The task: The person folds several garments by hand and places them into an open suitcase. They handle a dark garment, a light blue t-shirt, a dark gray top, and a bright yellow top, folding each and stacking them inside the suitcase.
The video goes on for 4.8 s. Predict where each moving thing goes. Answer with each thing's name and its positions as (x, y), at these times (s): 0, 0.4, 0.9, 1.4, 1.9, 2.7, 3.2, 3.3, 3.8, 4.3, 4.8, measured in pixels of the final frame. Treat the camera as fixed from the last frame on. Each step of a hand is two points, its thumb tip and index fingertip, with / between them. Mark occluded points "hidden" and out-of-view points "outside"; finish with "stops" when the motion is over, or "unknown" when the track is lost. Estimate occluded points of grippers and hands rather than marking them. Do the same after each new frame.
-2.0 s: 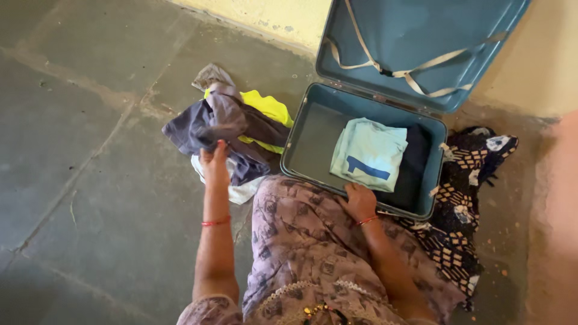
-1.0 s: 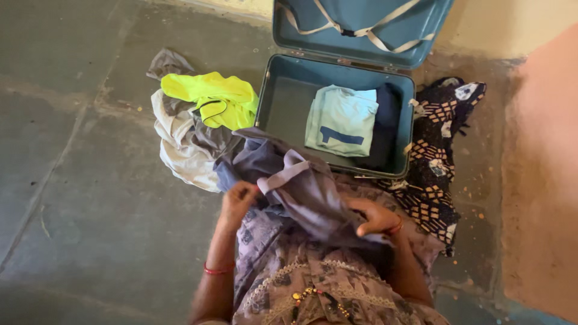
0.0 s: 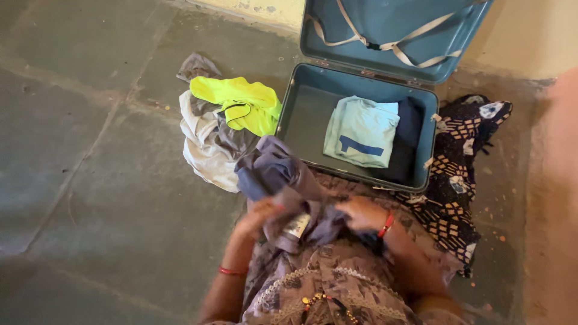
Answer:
dark purple-gray polo shirt: (287, 191) (300, 153) (305, 170) (306, 171) (305, 172) (304, 169) (304, 181) (314, 187) (326, 238) (357, 155) (315, 166)
left hand: (280, 205)/(283, 201) (244, 191)/(243, 184) (282, 212)/(279, 207) (288, 225)/(280, 205) (301, 243)/(289, 219) (306, 218)/(305, 214) (284, 201)/(291, 205) (260, 196)/(269, 191) (259, 207)/(261, 206) (224, 142)/(212, 119) (231, 205)/(230, 197)
right hand: (348, 221)/(336, 208) (419, 120)/(423, 108) (359, 205)/(362, 199) (343, 213)/(349, 197) (347, 235)/(347, 225) (355, 209)/(339, 207) (363, 222)/(356, 217) (367, 223)/(361, 217) (401, 194)/(400, 183) (497, 180)/(515, 158) (390, 219)/(395, 212)

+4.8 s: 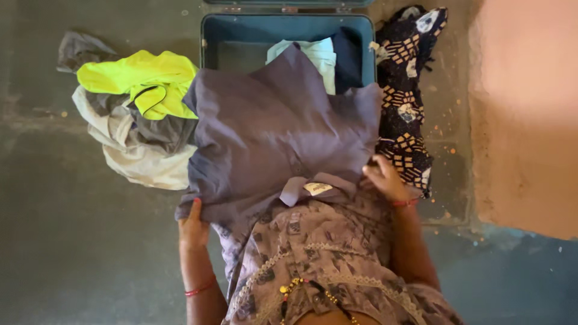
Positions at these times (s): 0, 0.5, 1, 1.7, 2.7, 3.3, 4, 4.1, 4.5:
dark purple-gray polo shirt: (275, 135) (284, 143) (280, 140) (274, 127) (271, 126) (272, 125) (243, 142) (234, 146) (240, 148)
left hand: (197, 202)/(193, 193) (188, 203)/(185, 196) (207, 180)/(206, 174) (285, 187)/(286, 184) (281, 178)/(278, 167) (276, 179)/(274, 167) (172, 182)/(167, 173) (153, 191)/(149, 181) (164, 199)/(163, 189)
right hand: (364, 171)/(368, 162) (383, 119)/(385, 116) (381, 124)/(390, 122) (285, 186)/(289, 165) (287, 176)/(286, 169) (279, 190)/(279, 176) (358, 150)/(355, 146) (358, 150)/(355, 146) (302, 188)/(301, 162)

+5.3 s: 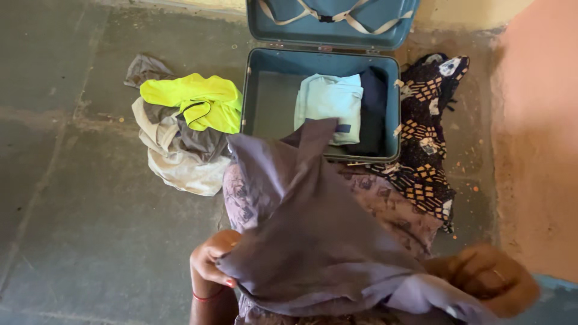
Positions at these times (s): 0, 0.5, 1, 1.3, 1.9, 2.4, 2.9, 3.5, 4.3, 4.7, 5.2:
dark purple-gray polo shirt: (316, 235) (343, 103) (331, 169) (324, 168) (323, 164) (359, 211) (324, 211) (319, 217) (313, 202) (301, 205) (303, 202)
left hand: (231, 283)/(229, 272) (237, 111)/(240, 100) (280, 222)/(272, 227) (301, 223)/(288, 223) (298, 206)/(299, 210) (314, 171)/(318, 170) (220, 169)/(214, 159) (269, 154)/(272, 147) (232, 147)/(234, 140) (214, 174)/(213, 169) (205, 167)/(209, 160)
right hand: (444, 228)/(442, 219) (507, 102)/(507, 104) (460, 214)/(460, 205) (385, 194)/(388, 180) (335, 227)/(332, 223) (459, 297)/(442, 295) (468, 283)/(445, 278) (452, 273)/(428, 269) (439, 253)/(423, 251) (425, 243)/(409, 244) (432, 253)/(414, 250)

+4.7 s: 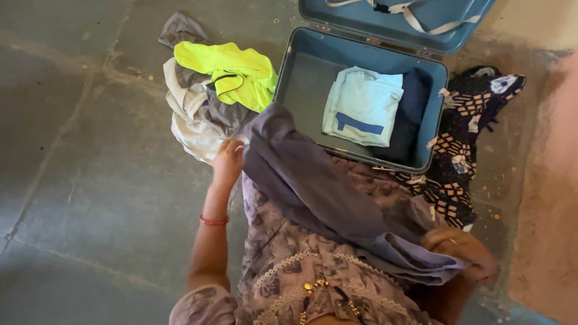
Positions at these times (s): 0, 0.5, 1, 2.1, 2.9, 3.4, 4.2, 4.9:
dark purple-gray polo shirt: (330, 199) (333, 197) (340, 198) (343, 206) (423, 159) (328, 170) (313, 167) (302, 165)
left hand: (241, 149)/(241, 144) (234, 141)/(238, 134) (239, 138)/(239, 136) (337, 214)/(339, 185) (243, 122)/(252, 113) (213, 151)/(218, 146) (353, 221)/(357, 178) (348, 200)/(345, 165)
right hand: (461, 266)/(440, 262) (467, 277)/(445, 269) (483, 278)/(453, 269) (499, 284)/(474, 269) outside (415, 232)/(398, 222) (409, 194)/(405, 183) (399, 176)/(415, 176)

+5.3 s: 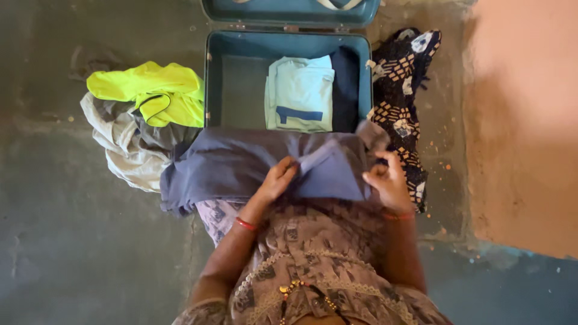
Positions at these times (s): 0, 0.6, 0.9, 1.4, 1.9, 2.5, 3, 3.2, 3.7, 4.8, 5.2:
dark purple-gray polo shirt: (271, 169) (265, 163) (256, 164) (239, 167) (244, 177) (235, 190) (231, 108) (235, 64) (268, 206) (305, 186) (303, 183)
left hand: (296, 170)/(292, 169) (321, 203)/(320, 177) (318, 200)/(308, 168) (312, 196)/(312, 187) (306, 218)/(301, 214) (274, 241)/(259, 239) (229, 105)/(210, 116) (216, 108)/(211, 89) (261, 231)/(269, 225) (279, 236)/(271, 241) (301, 264)/(318, 203)
right hand: (365, 176)/(375, 156) (350, 183)/(366, 165) (337, 168)/(351, 145) (308, 175)/(305, 162) (338, 197)/(341, 167) (312, 203)/(291, 188) (308, 98)/(290, 81) (354, 83)/(343, 55) (368, 215)/(341, 203) (351, 238)/(340, 226) (355, 249)/(346, 244)

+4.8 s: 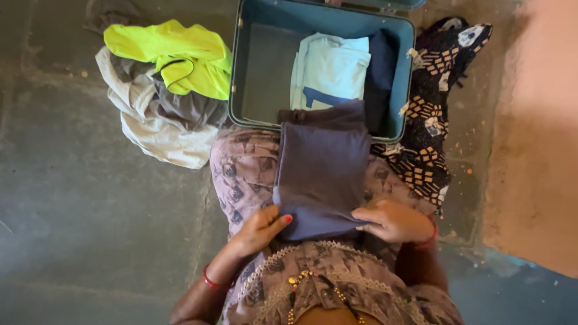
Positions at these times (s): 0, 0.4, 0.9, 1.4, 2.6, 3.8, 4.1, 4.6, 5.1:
dark purple-gray polo shirt: (322, 172) (324, 170) (323, 166) (321, 158) (319, 168) (315, 149) (315, 149) (327, 156) (324, 164)
left hand: (289, 219)/(280, 223) (314, 250)/(338, 192) (306, 232)/(317, 208) (289, 171)/(285, 171) (290, 206)/(292, 186) (281, 164)/(278, 161) (269, 168)/(271, 164) (296, 147)/(299, 132) (309, 146)/(316, 138)
right hand: (363, 230)/(354, 217) (368, 242)/(360, 236) (372, 233)/(362, 229) (343, 168)/(348, 162) (360, 216)/(354, 187) (308, 191)/(311, 160) (312, 170)/(312, 150) (350, 143)/(337, 136) (335, 163)/(324, 158)

